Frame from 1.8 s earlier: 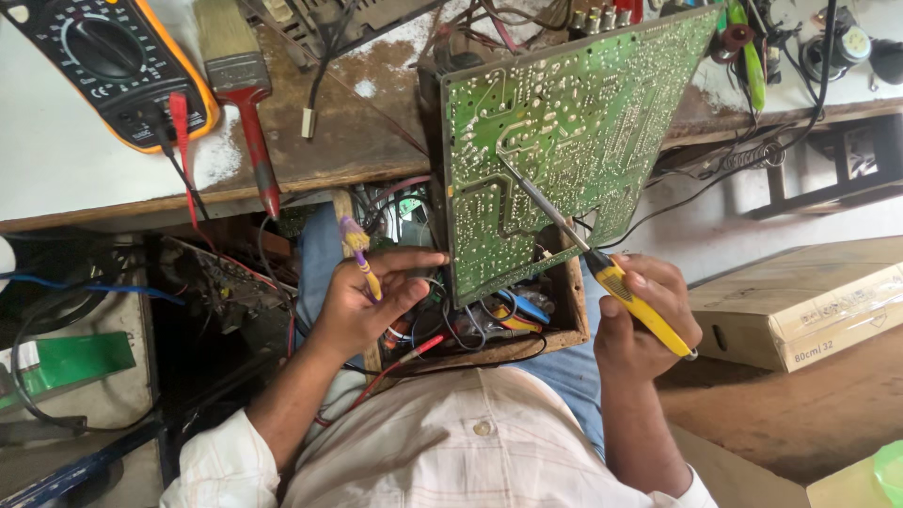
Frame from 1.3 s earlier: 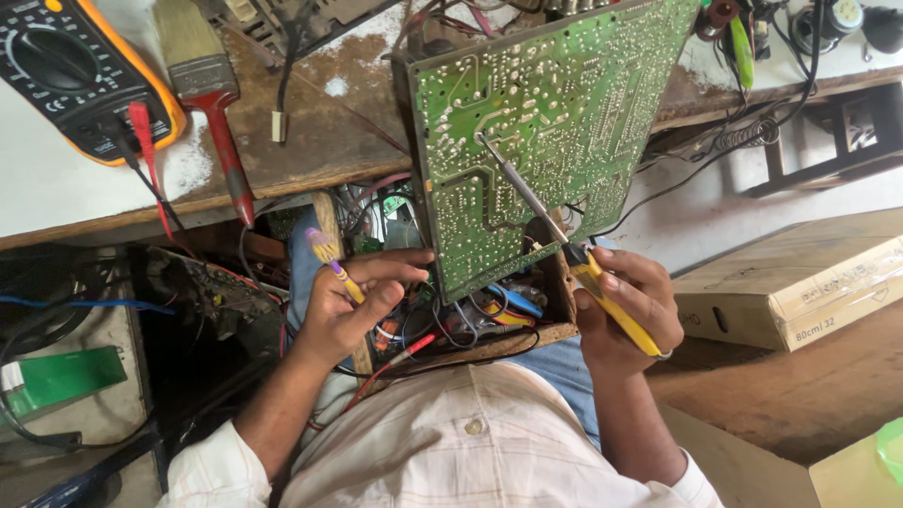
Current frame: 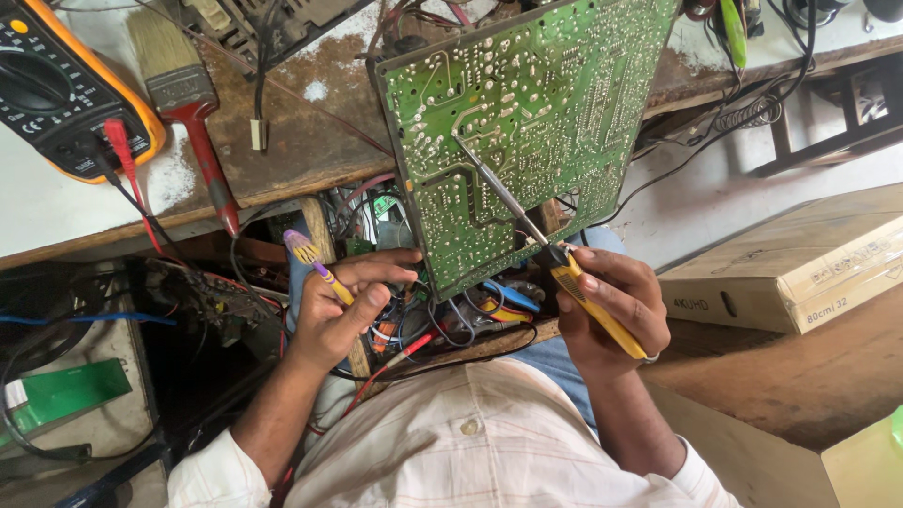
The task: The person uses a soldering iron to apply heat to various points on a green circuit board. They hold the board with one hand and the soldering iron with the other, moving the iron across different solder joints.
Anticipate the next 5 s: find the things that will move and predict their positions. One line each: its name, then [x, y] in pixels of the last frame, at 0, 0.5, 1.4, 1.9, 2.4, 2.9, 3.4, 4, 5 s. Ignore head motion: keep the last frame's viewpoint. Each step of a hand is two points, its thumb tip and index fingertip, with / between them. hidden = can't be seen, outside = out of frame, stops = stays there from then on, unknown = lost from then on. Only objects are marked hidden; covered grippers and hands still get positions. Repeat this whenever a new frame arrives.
yellow-handled soldering iron: [555, 255] [512, 276] [563, 283] [520, 271] [503, 258] [492, 263] [485, 268] [484, 269] [513, 286]
green circuit board: [516, 138] [518, 145] [491, 157] stops
purple and yellow toothbrush: [326, 274] [297, 256] [190, 245] [324, 254] [352, 263] [357, 264] [359, 265] [361, 263] [293, 200]
left hand: [384, 293]/[406, 278] [267, 264]/[338, 231] [196, 277]/[188, 259] [334, 273]/[327, 235] [357, 285]/[346, 245] [362, 282]/[349, 245] [364, 283]/[353, 244] [365, 281]/[354, 245] [290, 206]/[275, 195]
right hand: [560, 286]/[581, 278] [521, 299]/[531, 295] [575, 311]/[600, 294] [526, 304]/[541, 288] [513, 288]/[521, 283] [493, 298]/[494, 303] [494, 293]/[494, 301] [490, 304]/[483, 309] [523, 318]/[526, 313]

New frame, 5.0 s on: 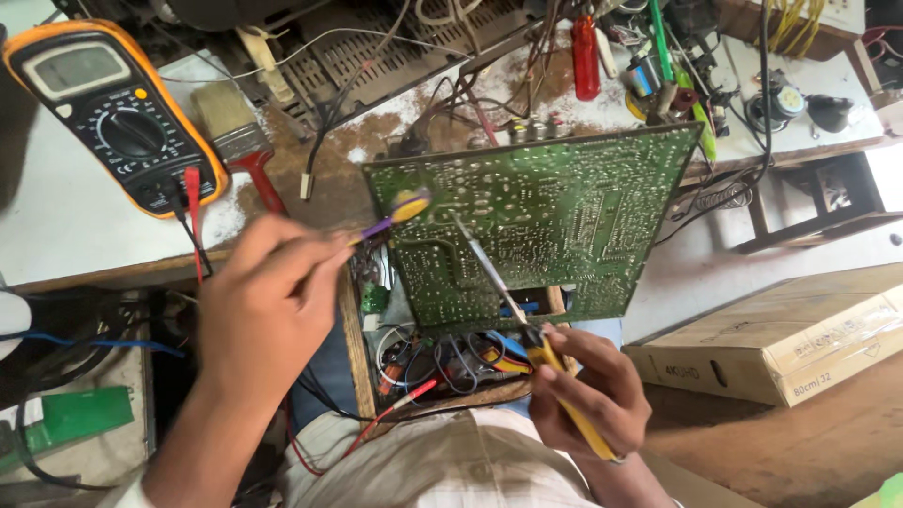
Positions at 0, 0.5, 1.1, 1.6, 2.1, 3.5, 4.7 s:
yellow-handled soldering iron: [532, 336] [529, 323] [522, 319] [514, 324] [516, 319] [502, 315] [800, 285]
green circuit board: [525, 229] [525, 229] [525, 229] [525, 229] [525, 229] [525, 229] [525, 247]
purple and yellow toothbrush: [350, 240] [330, 279] [365, 292] [366, 293] [366, 292] [382, 225] [341, 299]
left hand: [347, 245]/[336, 234] [338, 287]/[344, 274] [378, 305]/[389, 292] [379, 305]/[390, 292] [377, 303]/[389, 290] [383, 232]/[370, 219] [396, 329]/[392, 322]
right hand: [538, 367]/[543, 362] [537, 352]/[542, 350] [532, 349]/[527, 350] [500, 352]/[516, 364] [526, 350]/[523, 351] [509, 356]/[506, 345] [818, 340]/[842, 312]

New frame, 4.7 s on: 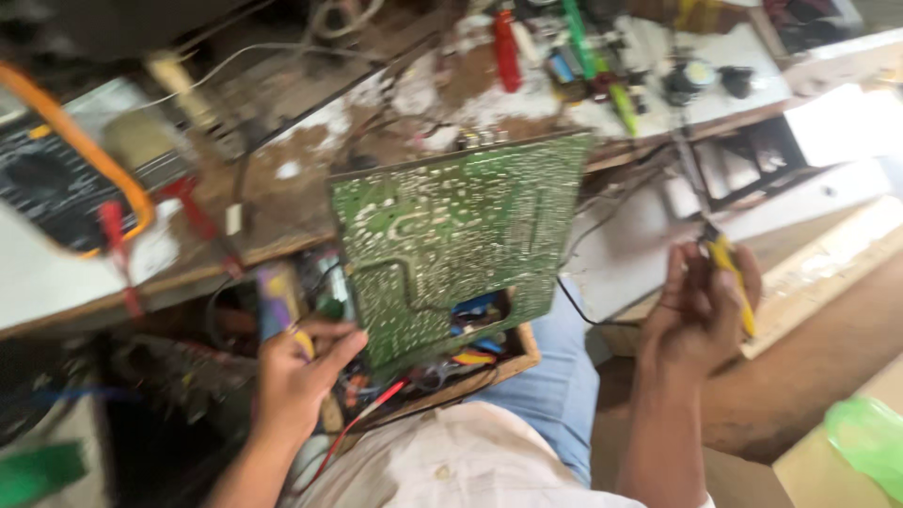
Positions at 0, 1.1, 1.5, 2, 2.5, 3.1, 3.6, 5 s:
yellow-handled soldering iron: [710, 230] [620, 136] [611, 139] [622, 162] [603, 267] [501, 313] [516, 286] [504, 301]
green circuit board: [459, 243] [464, 249] [464, 250] [466, 248] [471, 241] [472, 230] stops
left hand: [354, 346]/[350, 341] [371, 357]/[373, 336] [366, 356]/[368, 337] [369, 355]/[371, 336] [371, 355]/[373, 336] [370, 351]/[373, 333] stops
right hand: [732, 277]/[748, 248] [630, 158]/[636, 139] [619, 158]/[624, 137] [633, 182]/[640, 169] [621, 305]/[638, 280] [518, 358]/[531, 332] [565, 322]/[557, 285] [526, 340]/[536, 310]

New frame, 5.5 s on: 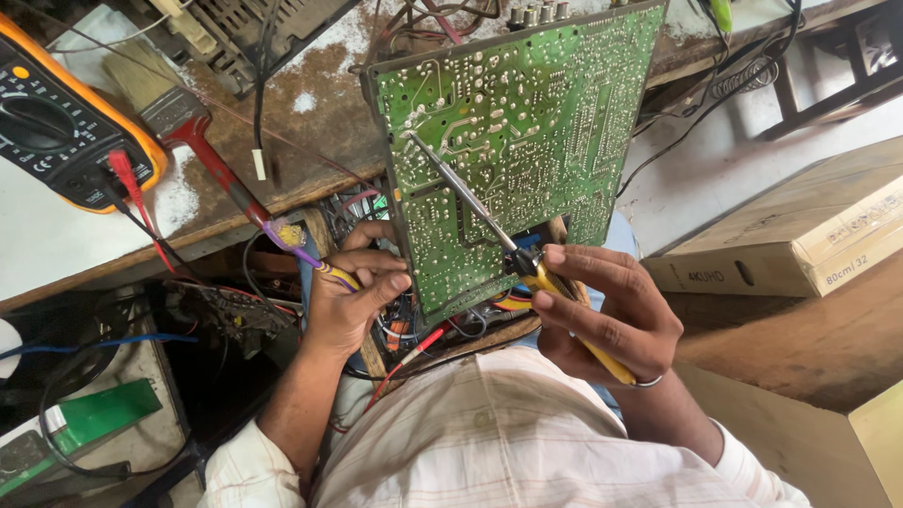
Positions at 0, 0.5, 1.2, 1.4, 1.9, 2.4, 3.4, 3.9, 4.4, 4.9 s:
yellow-handled soldering iron: [523, 262] [525, 263] [552, 223] [548, 207] [552, 204] [544, 203] [502, 229] [493, 237] [498, 227] [500, 227]
purple and yellow toothbrush: [319, 265] [323, 264] [321, 260] [321, 260] [325, 258] [323, 258] [283, 263] [296, 234] [279, 221] [279, 221]
left hand: [403, 282]/[397, 267] [405, 281]/[402, 267] [405, 280]/[399, 265] [406, 281]/[402, 265] [409, 281]/[404, 267] [408, 278]/[403, 264] [302, 273]/[308, 254] [310, 250]/[297, 228] [292, 235]/[277, 215] [292, 234]/[279, 215]
right hand: [545, 291]/[541, 288] [543, 293]/[547, 286] [598, 261]/[591, 223] [595, 233]/[581, 198] [595, 229]/[577, 195] [589, 225]/[572, 192] [528, 269]/[531, 229] [516, 276]/[523, 239] [535, 267]/[529, 221] [537, 261]/[531, 220]

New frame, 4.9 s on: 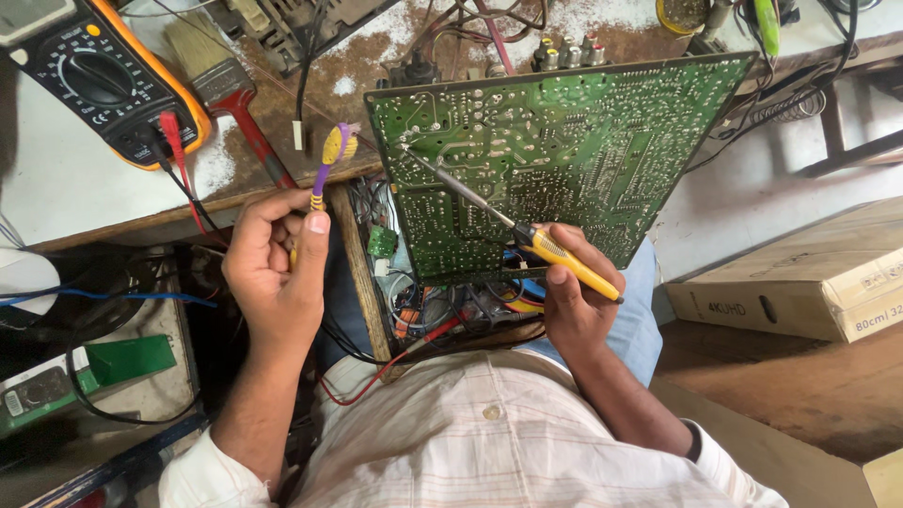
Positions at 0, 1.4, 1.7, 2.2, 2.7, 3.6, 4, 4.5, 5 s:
yellow-handled soldering iron: [523, 233] [548, 247] [574, 263] [537, 280] [532, 283] [696, 144] [674, 14] outside [765, 84]
green circuit board: [543, 165] [543, 165] [543, 165] [543, 165] [543, 165] [532, 181] [508, 179] [524, 159] [551, 141]
purple and yellow toothbrush: [315, 205] [266, 197] [146, 147] [180, 59] [172, 54] stops
left hand: [321, 218]/[310, 198] [237, 233]/[235, 206] [131, 223]/[151, 179] [251, 140]/[260, 96] [353, 155]/[374, 61] [430, 217]/[563, 46] [418, 215]/[568, 44] [435, 216]/[549, 72] [445, 206]/[571, 28]
right hand: [558, 271]/[556, 229] [590, 285]/[584, 247] [613, 303]/[612, 264] [551, 322]/[562, 299] [544, 316]/[548, 308] [621, 224]/[666, 213] [493, 170]/[626, 99] [511, 159]/[644, 52] [778, 118]/[809, 92]

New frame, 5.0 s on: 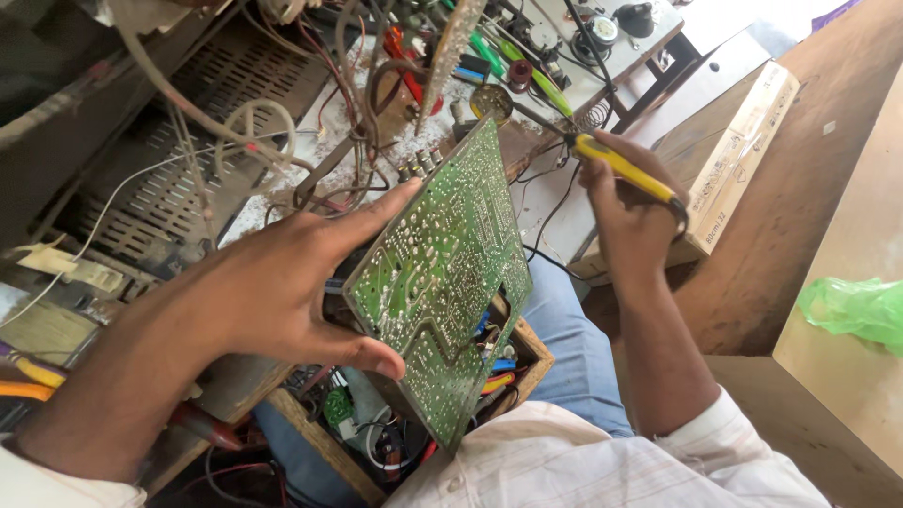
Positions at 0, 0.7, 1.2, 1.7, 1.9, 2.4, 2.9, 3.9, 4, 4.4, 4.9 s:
yellow-handled soldering iron: [571, 140] [598, 145] [560, 384] [555, 376] [553, 375] [550, 378] [551, 377] [552, 370] [549, 367] [551, 368] [550, 379]
green circuit board: [449, 275] [444, 278] [444, 286] [438, 280] [441, 279] [441, 283] [441, 287] stops
left hand: [396, 391]/[414, 182] [388, 399]/[408, 192] [396, 406]/[423, 200] [388, 393]/[427, 191] [388, 396]/[418, 193] [391, 397]/[417, 195] [387, 399]/[417, 196] [393, 418]/[426, 200] [386, 411]/[418, 202] [391, 415]/[422, 201] [385, 409]/[412, 204]
right hand: [594, 159]/[602, 133] [628, 175]/[639, 147] [594, 420]/[595, 383] [590, 410]/[591, 374] [590, 409]/[593, 377] [584, 410]/[587, 377] [585, 409]/[586, 377] [575, 406]/[579, 375] [573, 405]/[578, 372] [575, 403]/[578, 369] [580, 414]/[578, 377]

